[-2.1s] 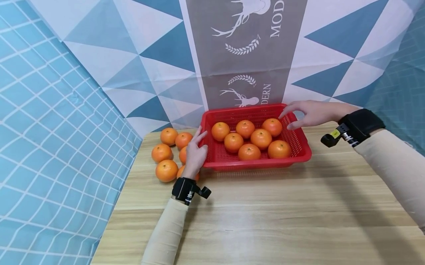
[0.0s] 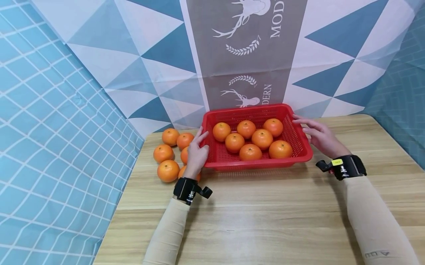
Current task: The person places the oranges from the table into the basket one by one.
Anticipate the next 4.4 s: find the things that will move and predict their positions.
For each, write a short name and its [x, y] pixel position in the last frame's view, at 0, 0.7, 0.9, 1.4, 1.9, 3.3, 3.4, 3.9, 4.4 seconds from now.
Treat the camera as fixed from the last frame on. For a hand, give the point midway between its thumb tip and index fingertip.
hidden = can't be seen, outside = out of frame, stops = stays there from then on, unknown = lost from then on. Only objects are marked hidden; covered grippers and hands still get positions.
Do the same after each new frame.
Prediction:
orange: [189, 174] [189, 174] [189, 174] [189, 174] [189, 174] [190, 177] [190, 177] [190, 175] [188, 157]
left hand: [204, 138] [204, 138] [204, 138] [196, 129] [179, 131] [193, 176] [193, 176] [192, 173] [183, 151]

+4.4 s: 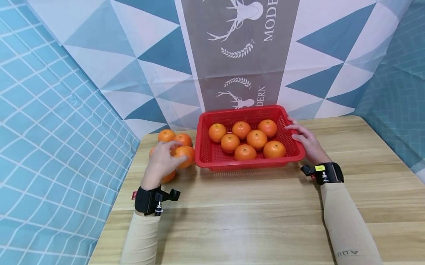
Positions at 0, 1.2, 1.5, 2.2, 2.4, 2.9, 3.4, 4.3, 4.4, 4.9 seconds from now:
orange: [184, 157] [195, 129] [206, 131] [216, 146] [216, 146] [217, 144] [218, 152] stops
left hand: [179, 152] [193, 124] [204, 127] [217, 143] [218, 143] [219, 143] [220, 152] stops

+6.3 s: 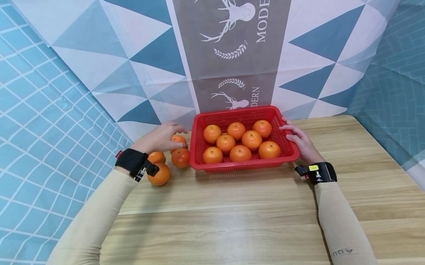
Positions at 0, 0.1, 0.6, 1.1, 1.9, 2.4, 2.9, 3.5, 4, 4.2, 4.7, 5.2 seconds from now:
orange: [181, 158] [181, 158] [181, 158] [181, 158] [182, 157] [181, 157] [179, 148] [178, 137] [194, 129] [204, 126] [223, 120] [233, 121]
left hand: [182, 140] [178, 141] [176, 149] [179, 157] [181, 158] [181, 159] [177, 150] [176, 137] [193, 130] [203, 127] [223, 120] [233, 121]

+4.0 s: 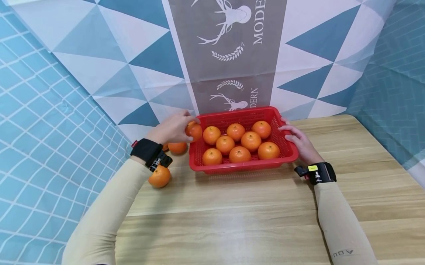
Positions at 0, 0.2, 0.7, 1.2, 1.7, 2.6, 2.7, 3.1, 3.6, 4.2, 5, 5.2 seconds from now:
orange: [193, 131] [203, 127] [221, 121] [232, 123] [234, 116] [245, 117] [246, 117] [248, 119] [250, 121] [248, 122] stops
left hand: [192, 132] [202, 128] [221, 122] [232, 122] [235, 115] [246, 116] [247, 115] [250, 118] [252, 121] [250, 121] [249, 113] [248, 111]

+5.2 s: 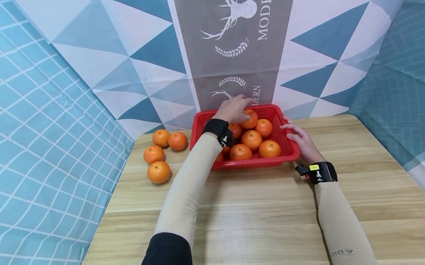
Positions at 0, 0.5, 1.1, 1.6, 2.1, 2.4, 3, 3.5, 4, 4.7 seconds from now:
left hand: [250, 109] [234, 106] [203, 103] [179, 108] [177, 113] [179, 121] [182, 132] [181, 136] stops

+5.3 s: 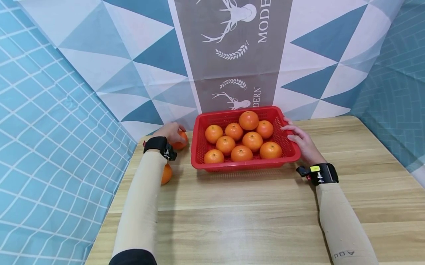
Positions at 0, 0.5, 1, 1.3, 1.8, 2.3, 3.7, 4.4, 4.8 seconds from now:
orange: [179, 141] [175, 132] [170, 124] [169, 122] [173, 119] [185, 115] [220, 116] [223, 121] [224, 121]
left hand: [181, 137] [177, 129] [172, 122] [171, 119] [175, 115] [187, 112] [223, 111] [226, 117] [227, 117]

